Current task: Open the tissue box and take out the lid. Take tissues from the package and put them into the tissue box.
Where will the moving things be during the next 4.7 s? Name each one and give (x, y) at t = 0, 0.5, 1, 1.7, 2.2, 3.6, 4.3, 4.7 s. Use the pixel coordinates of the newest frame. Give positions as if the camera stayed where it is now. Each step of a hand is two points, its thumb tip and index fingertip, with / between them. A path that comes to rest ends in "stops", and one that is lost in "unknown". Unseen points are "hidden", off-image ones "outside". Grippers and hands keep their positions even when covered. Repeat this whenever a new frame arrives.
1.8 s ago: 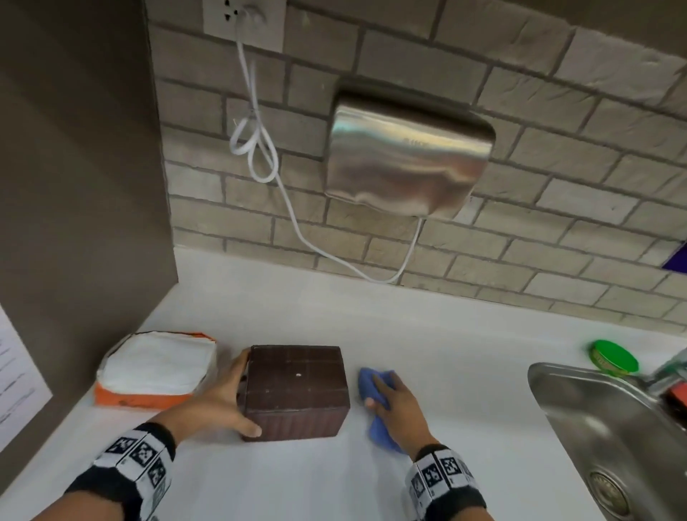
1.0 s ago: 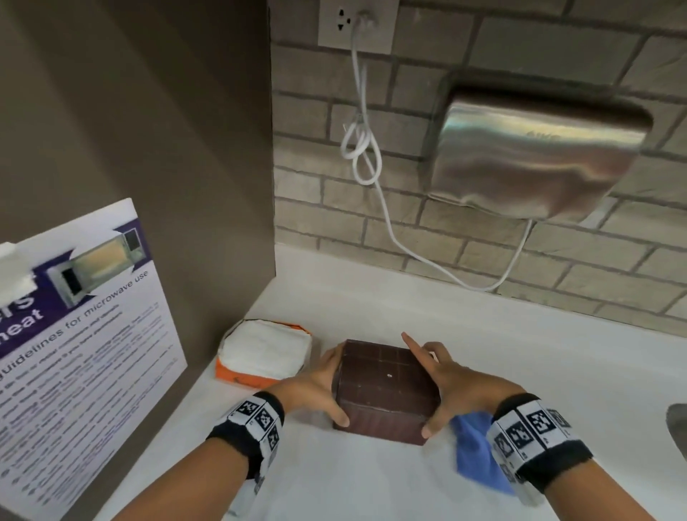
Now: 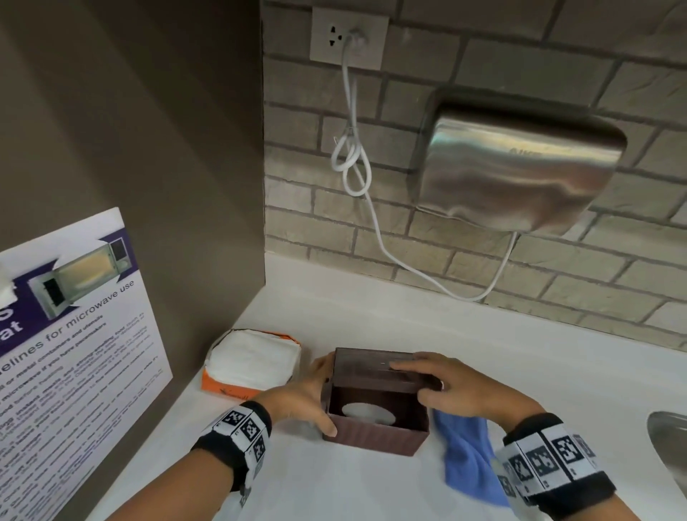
brown tissue box: (377, 414) (370, 419) (373, 404) stops
flat brown box lid: (381, 370) (370, 386) (411, 335) outside (363, 514) stops
stack of white tissues: (251, 359) (251, 359) (251, 359) (251, 359) (251, 359) (260, 365) (253, 377) (251, 373)
left hand: (336, 433)/(340, 351) (335, 438)/(340, 350) (334, 433)/(331, 348) (249, 434)/(264, 401) (235, 366)/(251, 354) (250, 365)/(256, 340) (247, 378)/(256, 351) (241, 380)/(238, 352)
right hand: (419, 397)/(387, 364) (388, 450)/(395, 396) (422, 391)/(407, 329) (381, 509)/(384, 520) (353, 467)/(354, 467) (262, 383)/(268, 350) (261, 380)/(284, 364) (266, 374)/(284, 353)

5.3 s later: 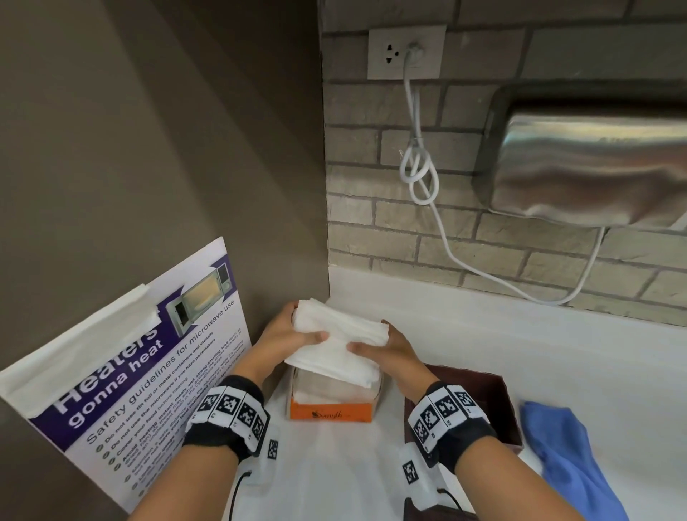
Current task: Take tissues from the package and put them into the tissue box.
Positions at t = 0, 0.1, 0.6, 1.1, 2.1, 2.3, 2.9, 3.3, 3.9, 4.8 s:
stack of white tissues: (337, 343) (339, 334) (371, 329) (465, 372) (466, 402) (468, 402) (444, 411) (461, 398) stops
left hand: (327, 335)/(310, 308) (327, 323)/(307, 301) (353, 300)/(335, 293) (418, 336)/(394, 320) (440, 401)/(427, 377) (438, 394)/(430, 377) (414, 373)/(423, 368) (308, 362)/(320, 359) (305, 361)/(320, 354) (316, 361)/(320, 358)
right hand: (346, 347)/(361, 329) (347, 335)/(363, 318) (391, 301)/(402, 302) (479, 332)/(478, 354) unknown

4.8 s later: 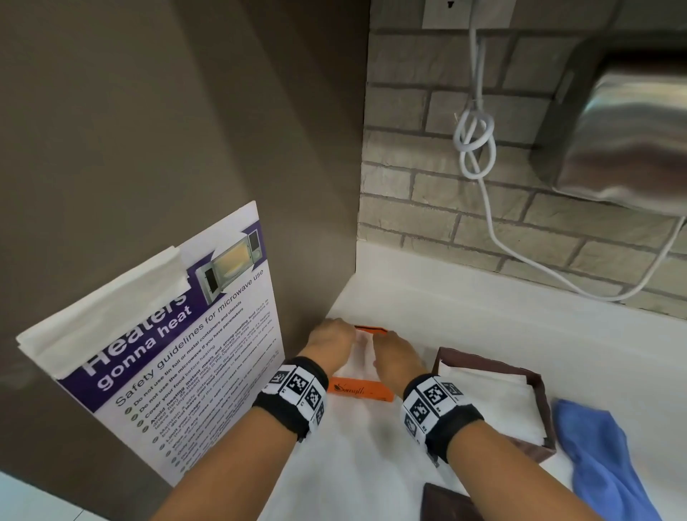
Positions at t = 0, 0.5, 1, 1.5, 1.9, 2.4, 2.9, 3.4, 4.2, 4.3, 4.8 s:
stack of white tissues: (362, 357) (369, 355) (366, 352) (369, 349) (369, 352) (362, 352) (363, 351) (361, 350) (371, 308) (373, 306) (394, 321)
left hand: (340, 337)/(344, 335) (350, 333)/(352, 324) (352, 349)/(350, 346) (356, 352)/(371, 318) (370, 357)/(377, 314) (347, 325)/(341, 325) (372, 374)/(358, 340) (355, 358)/(358, 339) (359, 302)/(338, 274) (355, 294)/(333, 266) (393, 298)/(386, 289)
right hand: (379, 351)/(378, 340) (395, 338)/(395, 330) (396, 347)/(399, 330) (389, 335)/(385, 330) (387, 337)/(373, 324) (382, 330)/(383, 327) (362, 358)/(369, 331) (369, 360)/(372, 332) (379, 309)/(386, 291) (383, 302)/(387, 288) (426, 319)/(409, 304)

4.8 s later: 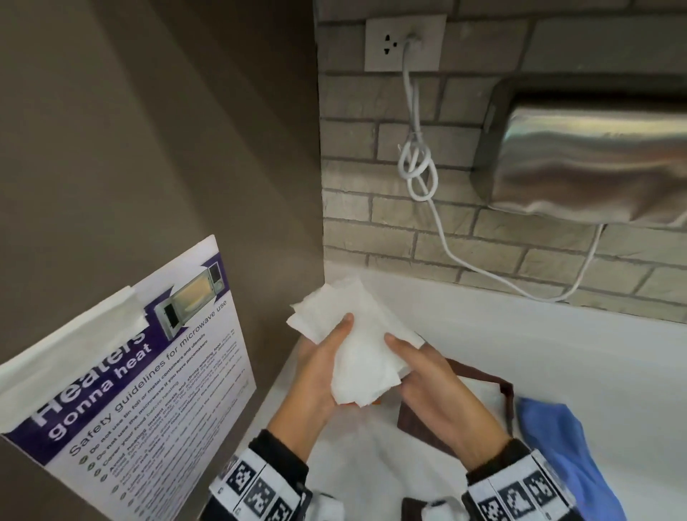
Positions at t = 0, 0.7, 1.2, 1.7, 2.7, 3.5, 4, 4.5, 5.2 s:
stack of white tissues: (355, 339) (425, 399) (426, 415) (424, 416) (430, 435) (420, 433) (420, 442) (424, 452) (419, 442)
left hand: (355, 317)/(350, 309) (453, 391)/(432, 354) (435, 390)/(435, 368) (434, 392)/(424, 365) (430, 414)/(412, 372) (430, 432)/(405, 376) (429, 440)/(405, 384) (366, 366)/(407, 375) (388, 379)/(406, 375)
right hand: (386, 334)/(371, 321) (437, 372)/(445, 358) (441, 371)/(444, 382) (454, 376)/(455, 388) (450, 378)/(457, 390) (432, 431)/(443, 385) (439, 438)/(444, 402) (442, 434)/(435, 401) (440, 444)/(437, 430)

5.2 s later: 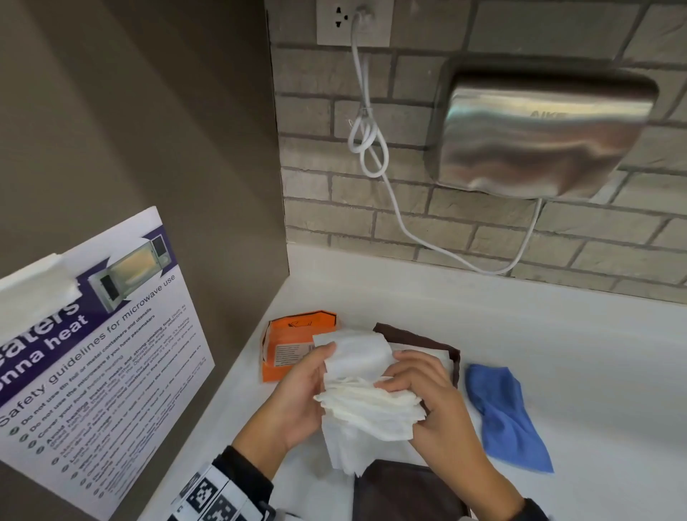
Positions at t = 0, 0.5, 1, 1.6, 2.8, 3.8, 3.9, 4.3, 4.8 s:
flat brown box lid: (406, 494) (406, 494) (406, 494) (406, 494) (406, 494) (406, 494) (406, 494) (406, 494) (418, 518)
stack of white tissues: (365, 401) (384, 368) (372, 382) (376, 368) (412, 365) stops
left hand: (339, 346)/(357, 343) (362, 356)/(380, 349) (340, 322)/(364, 327) (335, 332)/(329, 329) (385, 355)/(391, 341) (381, 372)/(396, 350) (379, 373)/(396, 349) (381, 378)/(393, 356) (376, 409)/(393, 379)
right hand: (382, 400)/(379, 387) (396, 337)/(394, 315) (372, 339)/(390, 310) (391, 367)/(396, 349) (431, 369)/(433, 347) (437, 379)/(422, 348) (436, 376)/(423, 352) (434, 374)/(420, 352) (453, 486)/(455, 464)

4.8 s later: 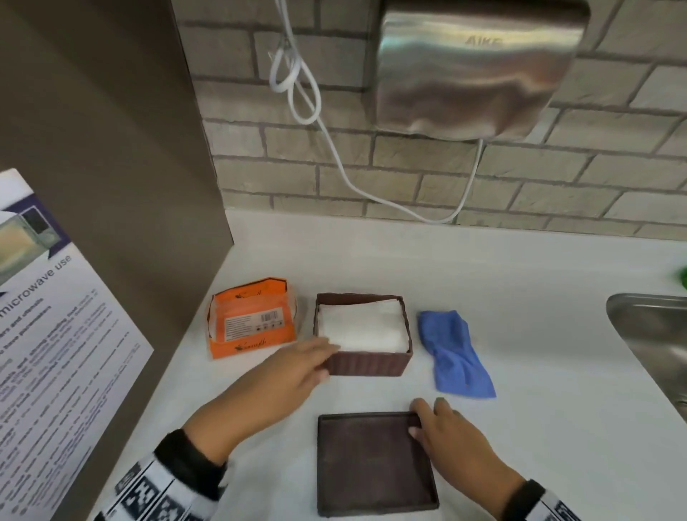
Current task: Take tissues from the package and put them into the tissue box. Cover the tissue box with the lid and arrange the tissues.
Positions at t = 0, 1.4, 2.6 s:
brown tissue box: (363, 336) (363, 336) (410, 376)
flat brown box lid: (375, 463) (362, 316) (396, 335)
left hand: (330, 369)/(345, 338) (334, 295)/(315, 298) (392, 430)/(394, 339)
right hand: (409, 425)/(411, 404) (391, 344)/(398, 328) (443, 311)/(422, 330)

